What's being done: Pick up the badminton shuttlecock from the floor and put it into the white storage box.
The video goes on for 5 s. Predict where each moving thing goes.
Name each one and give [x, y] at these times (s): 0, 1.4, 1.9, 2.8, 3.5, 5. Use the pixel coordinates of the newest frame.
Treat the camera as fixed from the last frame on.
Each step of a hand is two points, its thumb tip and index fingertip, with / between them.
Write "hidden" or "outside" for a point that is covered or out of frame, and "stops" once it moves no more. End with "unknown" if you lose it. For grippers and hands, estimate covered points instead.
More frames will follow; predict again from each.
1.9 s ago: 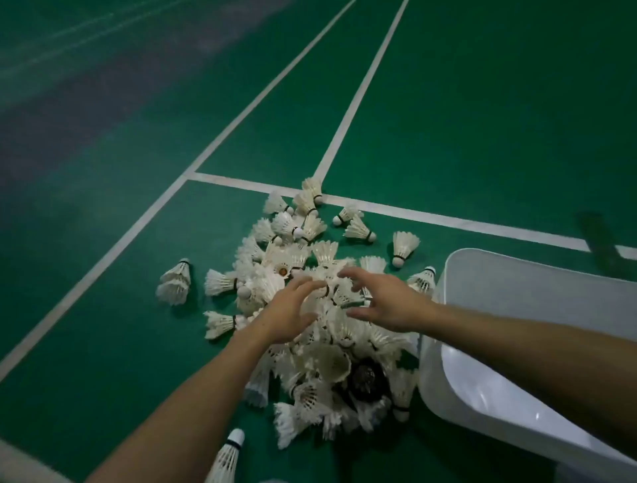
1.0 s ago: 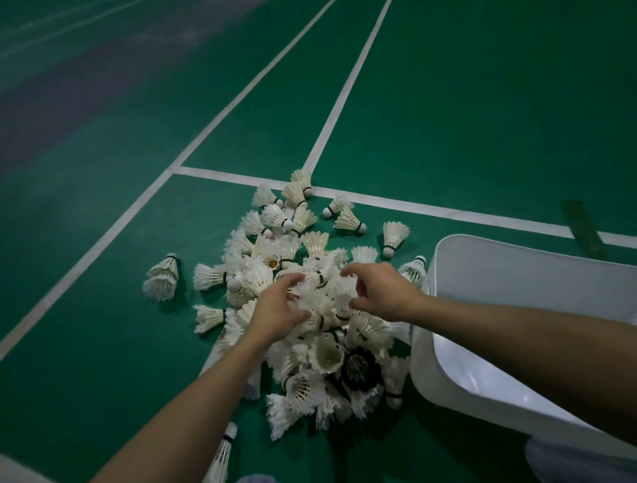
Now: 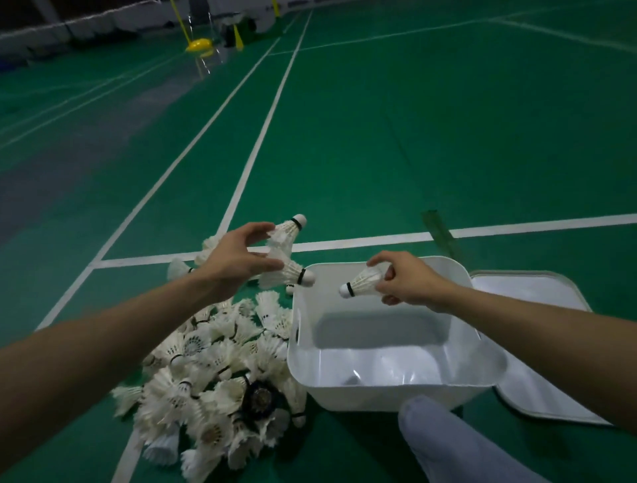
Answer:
white feather shuttlecock: [362, 283] [335, 323] stops
white feather shuttlecock: [289, 274] [314, 283] [349, 273] [358, 318] [376, 332] [342, 319]
white feather shuttlecock: [287, 232] [305, 245] [331, 247] [329, 277] stops
left hand: [281, 269]/[276, 227] [307, 285]/[298, 245] [335, 282]/[325, 252] [323, 285]/[321, 273] [322, 280]/[322, 270] [324, 276]/[326, 268]
right hand: [379, 285]/[367, 266] [350, 322]/[355, 303] [354, 281]/[359, 273] [356, 329]/[362, 314] [387, 344]/[376, 325] [348, 320]/[348, 317]

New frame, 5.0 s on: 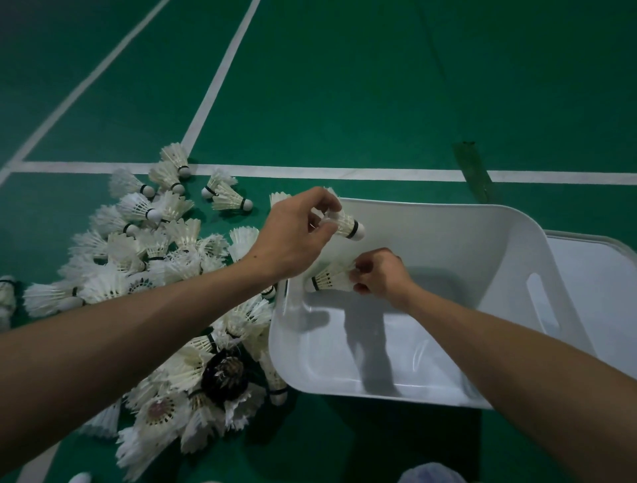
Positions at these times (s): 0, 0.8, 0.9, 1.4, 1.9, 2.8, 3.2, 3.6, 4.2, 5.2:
white feather shuttlecock: [327, 279] [327, 279] [327, 279] [327, 279] [347, 281] [347, 276] hidden hidden hidden [333, 274]
white feather shuttlecock: [348, 276] [358, 278] [364, 278] [364, 282] [361, 280] hidden hidden hidden hidden [352, 278]
white feather shuttlecock: [341, 221] [354, 237] [359, 240] [399, 249] [406, 277] [374, 272] [373, 276] [368, 275] [364, 275] [371, 283]
left hand: [335, 217]/[340, 206] [348, 230]/[353, 221] [353, 236]/[358, 224] [397, 259]/[405, 226] [351, 285]/[361, 259] [361, 292]/[361, 255] [354, 289]/[361, 255] [353, 285]/[367, 256] [343, 278]/[363, 257] [324, 256]/[319, 201]
right hand: [353, 275]/[354, 272] [362, 291]/[370, 277] [371, 285]/[379, 273] [381, 271]/[392, 228] [391, 284]/[397, 275] [383, 280]/[379, 280] [379, 282]/[371, 280] [371, 278]/[372, 274] [372, 277]/[366, 271] [344, 248]/[352, 219]

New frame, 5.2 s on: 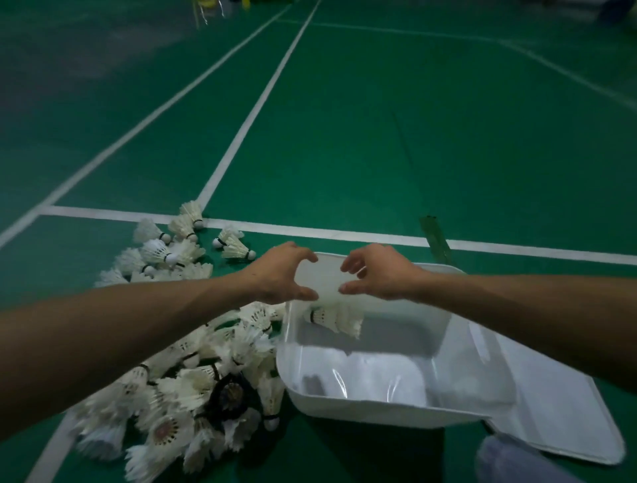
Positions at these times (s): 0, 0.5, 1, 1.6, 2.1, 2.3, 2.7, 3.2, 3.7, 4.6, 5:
white feather shuttlecock: hidden hidden hidden [239, 279] [221, 257] [233, 240] [338, 243] [422, 305] [392, 306] [368, 300] [364, 301]
white feather shuttlecock: hidden hidden [215, 302] [217, 300] [213, 265] [214, 244] [288, 233] [351, 296] [340, 299] stops
white feather shuttlecock: hidden hidden hidden hidden [203, 288] [205, 271] [288, 267] [346, 320] [337, 324] stops
left hand: [320, 294]/[318, 255] [226, 303]/[217, 276] [226, 309]/[233, 282] [218, 300]/[228, 282] [201, 264]/[216, 238] [205, 253]/[215, 235] [277, 275]/[290, 224] [343, 326]/[356, 287] [336, 325]/[345, 287] stops
right hand: [335, 288]/[341, 269] [235, 284]/[241, 262] [250, 304]/[245, 288] [250, 319]/[243, 303] [250, 273]/[246, 254] [273, 259]/[264, 232] [358, 261]/[351, 227] [410, 329]/[407, 304] [383, 334]/[383, 313] [367, 327]/[373, 306] [359, 328]/[370, 314]

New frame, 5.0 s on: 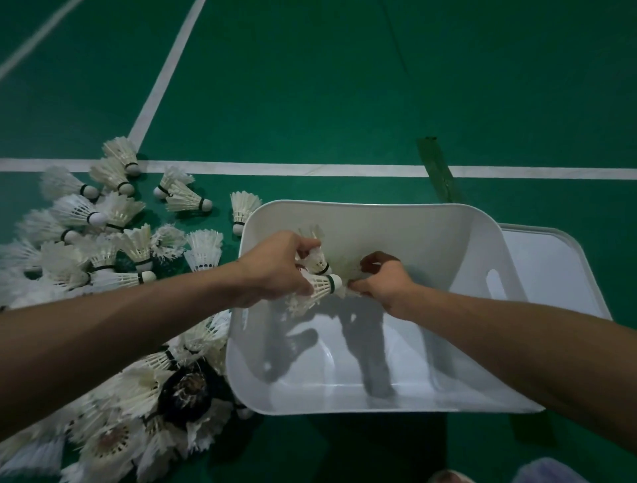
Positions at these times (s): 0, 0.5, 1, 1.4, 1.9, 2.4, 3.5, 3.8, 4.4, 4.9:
white feather shuttlecock: [314, 256] [332, 264] [371, 283] [400, 274] [374, 282] [366, 282] [359, 276] [360, 280] [364, 280] [368, 281]
white feather shuttlecock: [315, 290] [331, 299] [361, 316] [321, 321] [316, 332] [319, 332] [305, 329] [304, 330] [363, 312] [402, 311]
left hand: [312, 292]/[320, 239] [320, 302]/[341, 247] [341, 313]/[380, 268] [300, 313]/[349, 269] [309, 321]/[349, 269] [310, 319]/[355, 269] [300, 314]/[337, 265] [299, 314]/[345, 258] [337, 303]/[397, 233] [361, 293]/[384, 242]
right hand: [346, 287]/[359, 269] [373, 287]/[383, 264] [377, 286]/[366, 235] [395, 285]/[392, 252] [369, 285]/[386, 266] [362, 275]/[376, 269] [370, 283]/[365, 266] [365, 288]/[375, 272] [375, 292]/[385, 266] [395, 312]/[385, 262]

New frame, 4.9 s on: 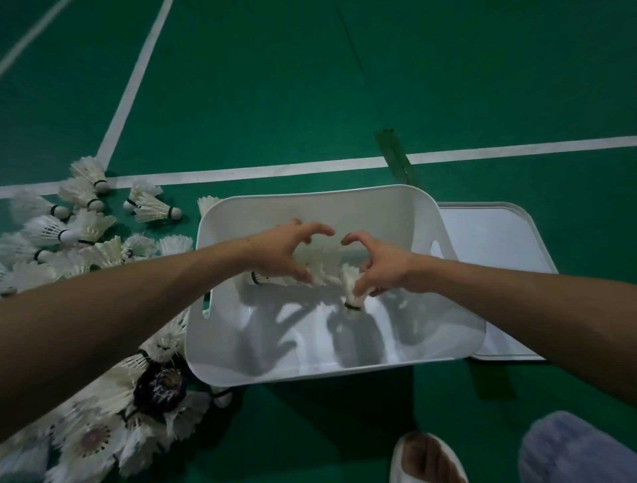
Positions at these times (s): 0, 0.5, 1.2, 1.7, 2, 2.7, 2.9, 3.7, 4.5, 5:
white feather shuttlecock: [353, 288] [369, 260] [350, 264] [344, 265] [344, 266] [346, 262] [348, 264] [347, 271] stops
white feather shuttlecock: [208, 205] [208, 205] [208, 205] [208, 205] [208, 205] [208, 205] [208, 205] [208, 205] [203, 215] [217, 221]
left hand: [316, 276]/[335, 227] [302, 299]/[313, 248] [303, 298]/[315, 242] [301, 300]/[314, 247] [301, 298]/[312, 247] [302, 296]/[311, 242] [301, 294]/[311, 238] [158, 254]/[146, 206] [174, 246]/[175, 214] [163, 235]/[166, 205]
right hand: [352, 291]/[340, 247] [367, 254]/[379, 241] [348, 254]/[352, 245] [348, 267]/[348, 258] [345, 265]/[346, 259] [347, 263]/[354, 259] [350, 266]/[361, 269] [197, 218]/[206, 188] [184, 217]/[187, 199] [201, 219]/[190, 200]

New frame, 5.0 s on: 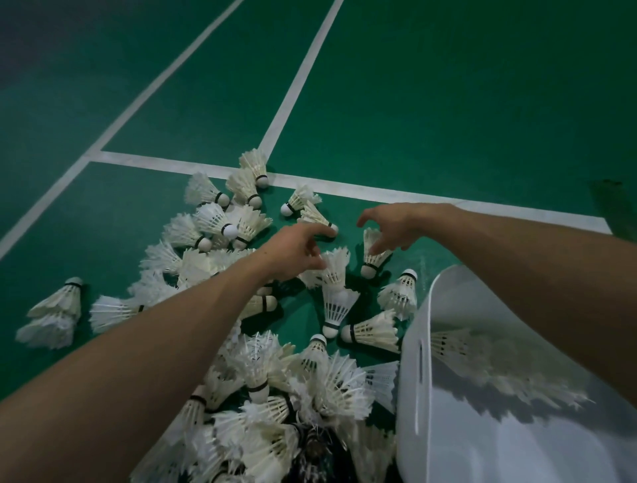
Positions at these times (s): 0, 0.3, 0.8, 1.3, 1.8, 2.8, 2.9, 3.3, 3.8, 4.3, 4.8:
white feather shuttlecock: [374, 253] [375, 256] [375, 216] [461, 226] outside [632, 399] [618, 393] [576, 375] [579, 370] [611, 391] hidden
white feather shuttlecock: [313, 273] [316, 273] [305, 203] [366, 173] [600, 327] [571, 428] [570, 431] [538, 401] [535, 399] [580, 409] [616, 401]
white feather shuttlecock: [335, 267] [334, 267] [298, 239] [369, 241] [567, 401] [528, 463] [522, 465] [501, 442] [500, 435] [546, 452] [573, 445]
left hand: [328, 262]/[337, 227] [328, 264]/[346, 230] [292, 210]/[296, 169] [337, 191]/[363, 142] [550, 396]/[604, 293] [525, 433]/[589, 407] [522, 432]/[585, 405] [500, 414]/[559, 373] [497, 411]/[558, 370] [529, 425]/[603, 379] [607, 451]/[624, 356]
right hand: [370, 253]/[356, 223] [371, 251]/[359, 230] [382, 215]/[373, 186] [487, 242]/[468, 186] outside outside outside [618, 398]/[582, 355] [606, 388]/[594, 352] [625, 387]/outside [635, 442]/[630, 363]

